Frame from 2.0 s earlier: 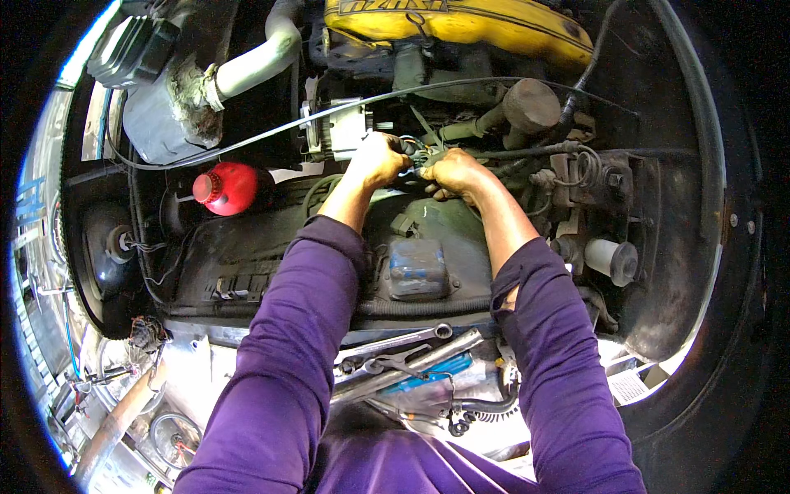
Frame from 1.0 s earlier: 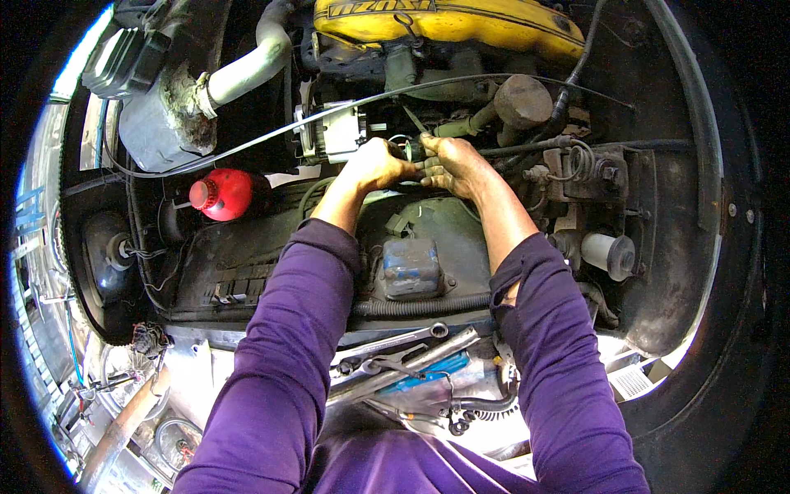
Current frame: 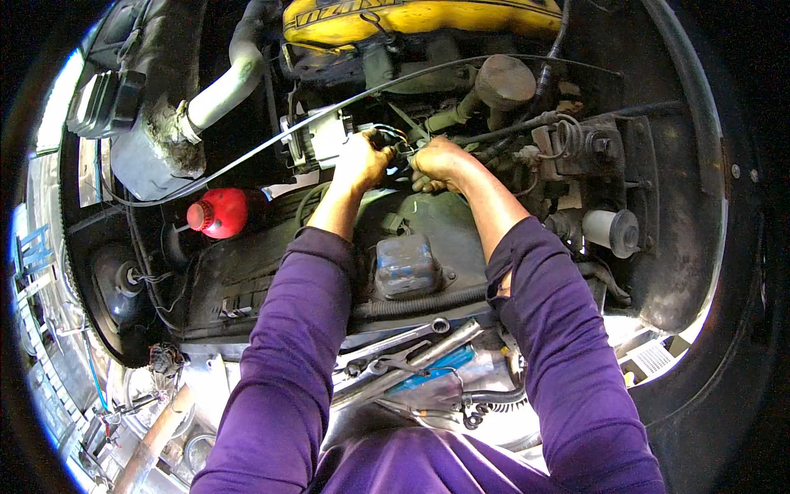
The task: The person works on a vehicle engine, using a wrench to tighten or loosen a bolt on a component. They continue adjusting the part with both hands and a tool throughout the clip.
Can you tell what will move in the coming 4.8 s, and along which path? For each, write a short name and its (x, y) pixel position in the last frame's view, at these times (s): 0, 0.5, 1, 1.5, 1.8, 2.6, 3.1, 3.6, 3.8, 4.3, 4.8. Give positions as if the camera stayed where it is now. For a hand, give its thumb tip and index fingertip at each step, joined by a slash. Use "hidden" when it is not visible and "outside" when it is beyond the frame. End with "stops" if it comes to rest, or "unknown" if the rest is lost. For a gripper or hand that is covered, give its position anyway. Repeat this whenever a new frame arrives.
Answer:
roll of black electrical tape: (416, 153) (409, 156) (417, 154) (404, 152) (416, 157) (419, 148) (406, 158) (418, 152) (415, 157) (417, 150) (400, 147)
left hand: (392, 148)/(387, 141) (401, 161)/(396, 147) (395, 155)/(387, 150) (399, 169)/(396, 161) (389, 148)/(379, 141) (396, 145)/(385, 136) (398, 161)/(392, 148) (392, 156)/(391, 154) (395, 160)/(390, 151) (390, 148)/(385, 142) (403, 158)/(395, 145)
right hand: (412, 159)/(411, 168) (408, 141)/(404, 152) (407, 166)/(406, 167) (406, 147)/(406, 159) (414, 165)/(412, 172) (415, 163)/(412, 171) (405, 154)/(406, 160) (407, 162)/(408, 164) (406, 161)/(409, 164) (405, 163)/(406, 170) (411, 141)/(406, 150)

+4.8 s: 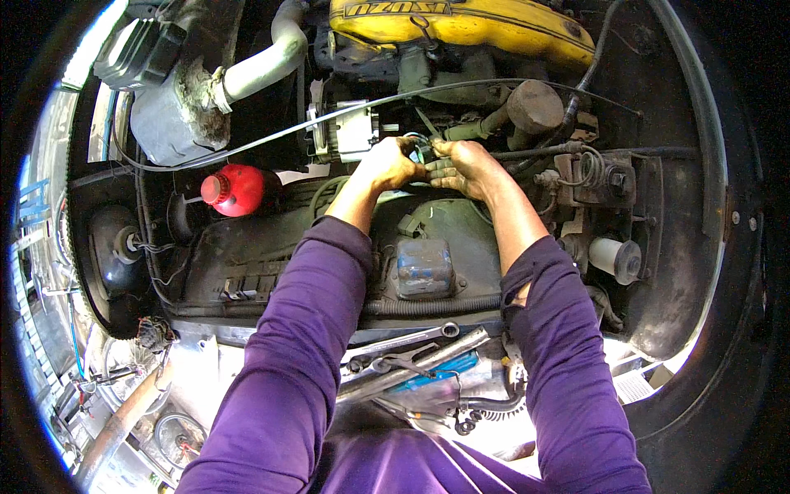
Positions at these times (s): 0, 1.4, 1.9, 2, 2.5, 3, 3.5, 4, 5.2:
roll of black electrical tape: (422, 152) (431, 169) (440, 147) (458, 139) (460, 137) (450, 152) (455, 137) (448, 135) (466, 136)
bundle of electrical wires: (415, 142) (419, 150) (420, 156) (424, 154) (424, 152) (425, 151) (426, 143) (427, 144) (443, 151)
left hand: (425, 163)/(417, 150) (421, 165)/(410, 162) (413, 168)/(401, 166) (411, 173)/(405, 169) (410, 157)/(405, 128) (414, 145)/(413, 137) (424, 143)/(411, 130) (425, 152)/(416, 135) (428, 162)/(428, 142)
right hand: (434, 148)/(428, 156) (428, 158)/(424, 166) (442, 127)/(438, 141) (458, 119)/(452, 132) (440, 151)/(447, 160) (441, 163)/(444, 168) (439, 151)/(436, 150) (444, 151)/(441, 144) (462, 147)/(468, 148)

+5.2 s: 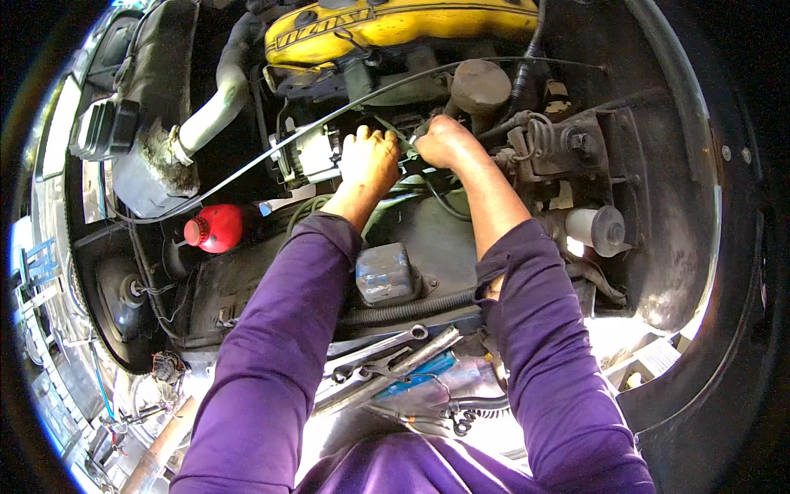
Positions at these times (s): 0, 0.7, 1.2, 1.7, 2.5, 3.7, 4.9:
roll of black electrical tape: (422, 130) (400, 154) hidden hidden (393, 159) (388, 163) (393, 145)
bundle of electrical wires: (405, 149) (379, 157) (371, 160) (373, 156) (367, 161) (371, 161) (386, 157)
left hand: (392, 163)/(388, 144) (380, 140)/(357, 129) (358, 145)/(351, 148) (365, 150)/(359, 149) (358, 150)/(342, 152) (365, 159)/(357, 161) (383, 167)/(376, 153)
right hand: (419, 141)/(428, 141) (387, 154)/(394, 166) (386, 161)/(387, 165) (382, 157)/(378, 163) (385, 160)/(381, 165) (389, 154)/(382, 161) (384, 136)/(397, 145)

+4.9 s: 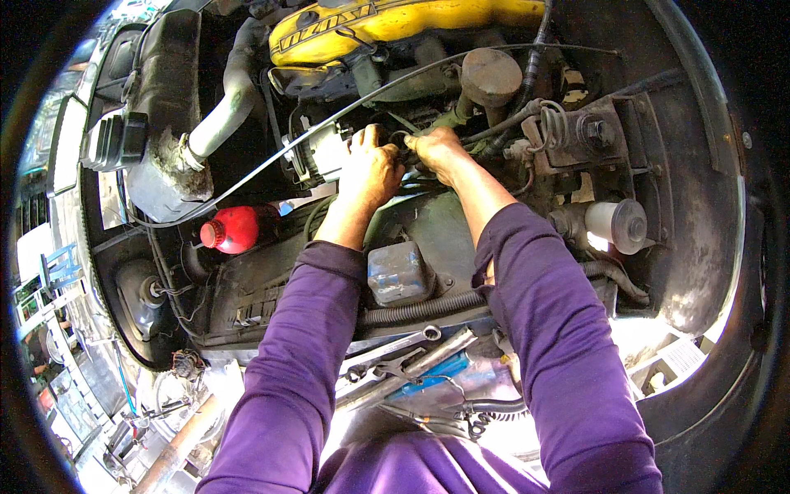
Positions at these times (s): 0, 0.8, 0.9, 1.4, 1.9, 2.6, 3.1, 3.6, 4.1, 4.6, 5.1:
roll of black electrical tape: (410, 144) (413, 138) (412, 141) (404, 153) hidden hidden (407, 146) (397, 139) (396, 150) (395, 160) (394, 146)
left hand: (400, 167)/(392, 154) (392, 154)/(380, 143) (388, 151)/(376, 138) (392, 168)/(390, 148) (388, 152)/(378, 140) (394, 152)/(385, 140) (395, 168)/(389, 165) (383, 158)/(386, 124) (381, 164)/(376, 153) (387, 150)/(382, 142) (392, 159)/(388, 132)
right hand: (399, 135)/(413, 144) (408, 148)/(404, 145) (397, 160)/(395, 162) (400, 135)/(396, 143) (396, 154)/(398, 163) (407, 151)/(403, 154) (406, 134)/(404, 145) (408, 138)/(406, 144) (405, 154)/(402, 158) (400, 153)/(400, 157) (407, 142)/(413, 149)

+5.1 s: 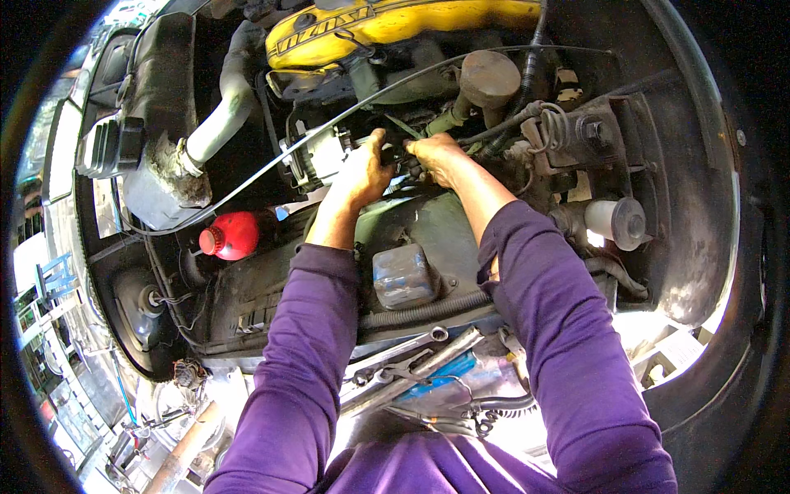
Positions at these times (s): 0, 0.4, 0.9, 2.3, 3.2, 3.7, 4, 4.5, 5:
roll of black electrical tape: (391, 148) (395, 161) (399, 147) (391, 147) (403, 146) (416, 151) (409, 152) (395, 145) (391, 144)
left hand: (390, 161)/(385, 135) (383, 159)/(382, 158) (389, 166)/(385, 157) (388, 166)/(383, 158) (391, 162)/(383, 147) (385, 159)/(379, 148) (391, 154)/(374, 139) (389, 166)/(377, 146) (390, 159)/(380, 128)
right hand: (404, 144)/(410, 151) (399, 150)/(396, 158) (405, 134)/(400, 146) (400, 139)/(400, 151) (400, 133)/(398, 153) (400, 152)/(403, 163) (394, 162)/(402, 168) (403, 134)/(402, 149) (405, 148)/(411, 159)

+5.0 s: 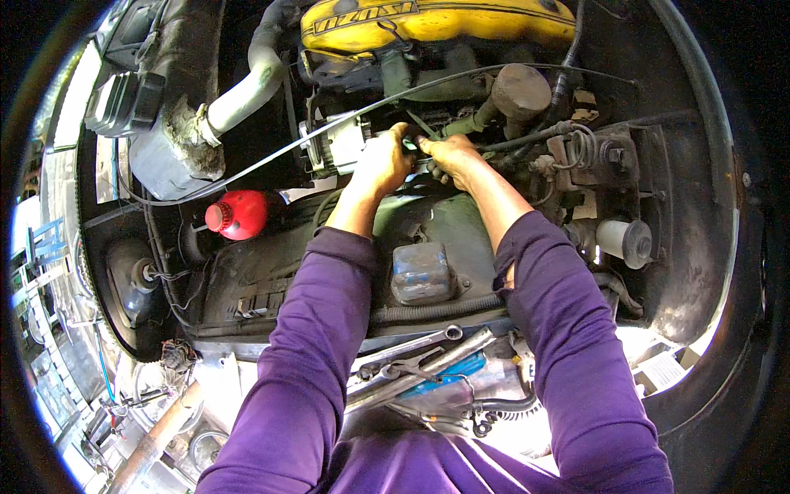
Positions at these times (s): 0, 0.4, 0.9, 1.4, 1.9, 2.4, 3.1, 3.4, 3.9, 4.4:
roll of black electrical tape: (411, 141) (425, 150) (414, 140) (424, 152) (428, 151) (404, 139) (425, 154) (416, 144) (429, 151) (430, 150)
left hand: (410, 155)/(403, 124) (408, 149)/(393, 135) (403, 157)/(398, 122) (412, 140)/(388, 131) (410, 155)/(393, 139) (415, 154)/(398, 132) (411, 152)/(402, 142) (409, 151)/(403, 129) (412, 155)/(403, 142) (410, 153)/(404, 146)
right hand: (423, 146)/(428, 158) (413, 158)/(416, 164) (422, 130)/(416, 146) (422, 150)/(420, 158) (414, 160)/(414, 165) (421, 139)/(424, 156) (424, 164)/(429, 166) (426, 168)/(425, 164) (425, 169)/(424, 166) (418, 158)/(423, 166)

